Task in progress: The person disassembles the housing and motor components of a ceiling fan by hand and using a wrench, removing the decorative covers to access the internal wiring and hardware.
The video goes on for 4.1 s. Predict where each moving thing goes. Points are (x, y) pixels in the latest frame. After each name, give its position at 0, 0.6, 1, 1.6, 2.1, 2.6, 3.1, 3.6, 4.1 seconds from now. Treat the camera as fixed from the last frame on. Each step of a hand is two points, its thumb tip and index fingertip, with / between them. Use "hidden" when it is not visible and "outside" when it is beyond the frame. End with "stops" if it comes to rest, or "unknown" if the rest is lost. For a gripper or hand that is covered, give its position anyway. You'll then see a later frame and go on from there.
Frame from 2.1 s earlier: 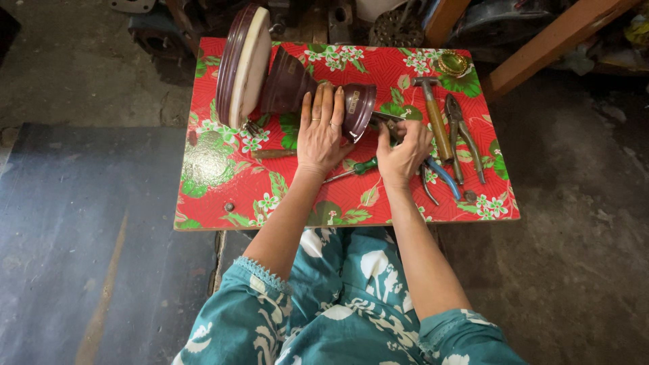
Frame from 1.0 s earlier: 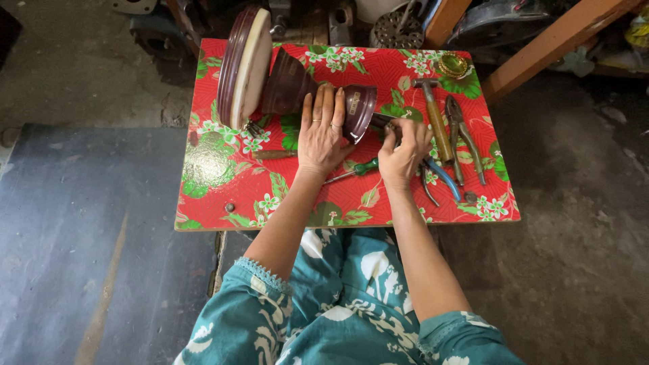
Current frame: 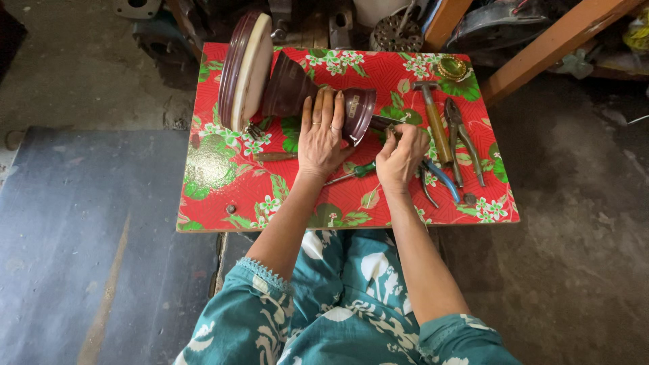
maroon bell-shaped canopy cover: (355, 113) (354, 113) (354, 113) (349, 107) (345, 107) (339, 105) (340, 110) (340, 110) (335, 112)
left hand: (353, 148)/(336, 91) (353, 148)/(336, 91) (354, 149)/(336, 91) (385, 136)/(385, 122) (373, 137)/(376, 112) (387, 101)/(386, 99) (388, 107)/(382, 104) (389, 103)/(384, 101) (383, 106)/(377, 107)

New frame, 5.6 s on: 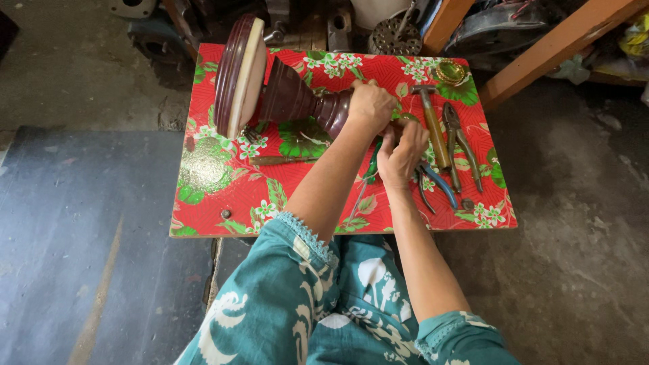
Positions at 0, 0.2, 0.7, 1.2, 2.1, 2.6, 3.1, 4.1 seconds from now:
maroon bell-shaped canopy cover: (336, 112) (335, 112) (335, 112) (333, 109) (345, 110) (348, 107) (347, 107) (348, 101)
left hand: (385, 109)/(381, 110) (384, 112)/(380, 110) (384, 114)/(379, 111) (385, 119)/(381, 106) (353, 137)/(378, 113) (351, 135)/(375, 111) (353, 137)/(374, 113) (359, 138)/(369, 111)
right hand: (388, 130)/(395, 126) (389, 130)/(396, 128) (390, 133)/(395, 125) (420, 128)/(416, 122) (391, 143)/(400, 126) (398, 132)/(402, 113) (397, 157)/(401, 149) (326, 135)/(325, 129)

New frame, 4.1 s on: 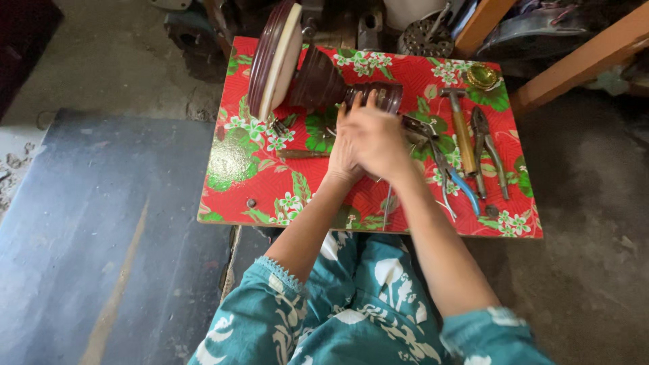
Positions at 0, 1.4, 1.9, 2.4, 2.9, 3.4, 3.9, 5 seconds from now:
maroon ceiling fan motor with downrod: (292, 71) (288, 65) (289, 66) (288, 64) (292, 54) (299, 46) (281, 61) (275, 69)
maroon bell-shaped canopy cover: (375, 98) (373, 102) (373, 104) (372, 103) (371, 101) (375, 105) (371, 113) (369, 113)
small metal shackle clamp: (414, 136) (414, 138) (410, 137) (407, 136) (412, 142) (412, 149) (407, 156) (409, 147)
left hand: (384, 136)/(396, 110) (373, 138)/(397, 113) (372, 137)/(399, 111) (374, 137)/(398, 111) (381, 141)/(394, 112) (383, 78)/(375, 73) (383, 68)/(358, 92) (375, 69)/(356, 85)
right hand: (352, 132)/(351, 126) (420, 148)/(427, 139) (412, 144)/(419, 133) (412, 139)/(418, 133) (416, 150)/(418, 143) (415, 156)/(417, 148) (417, 162)/(417, 157) (417, 150)/(429, 156)

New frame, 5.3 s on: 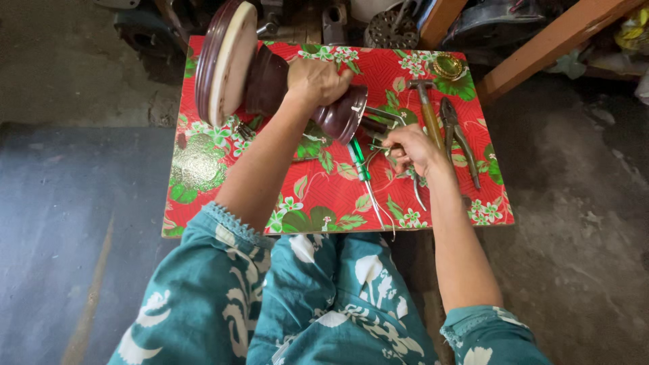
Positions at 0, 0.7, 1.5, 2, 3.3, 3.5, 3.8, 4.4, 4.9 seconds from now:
maroon bell-shaped canopy cover: (342, 113) (343, 113) (341, 109) (341, 109) (341, 110) (341, 110) (340, 107) (340, 109) (357, 119)
small metal shackle clamp: (381, 145) (388, 150) (319, 147) (296, 142) (283, 140) stops
left hand: (347, 69)/(326, 84) (370, 107)/(338, 81) (345, 81)/(322, 87) (343, 78)/(322, 83) (294, 121)/(295, 87) (289, 112)/(292, 91) stops
right hand: (385, 142)/(393, 147) (385, 162)/(384, 156) (311, 149)/(316, 147) (292, 143)/(295, 137) (372, 140)/(379, 114) (381, 140)/(383, 115) (349, 110)/(361, 93) (330, 123)/(333, 116) (354, 126)/(354, 118)

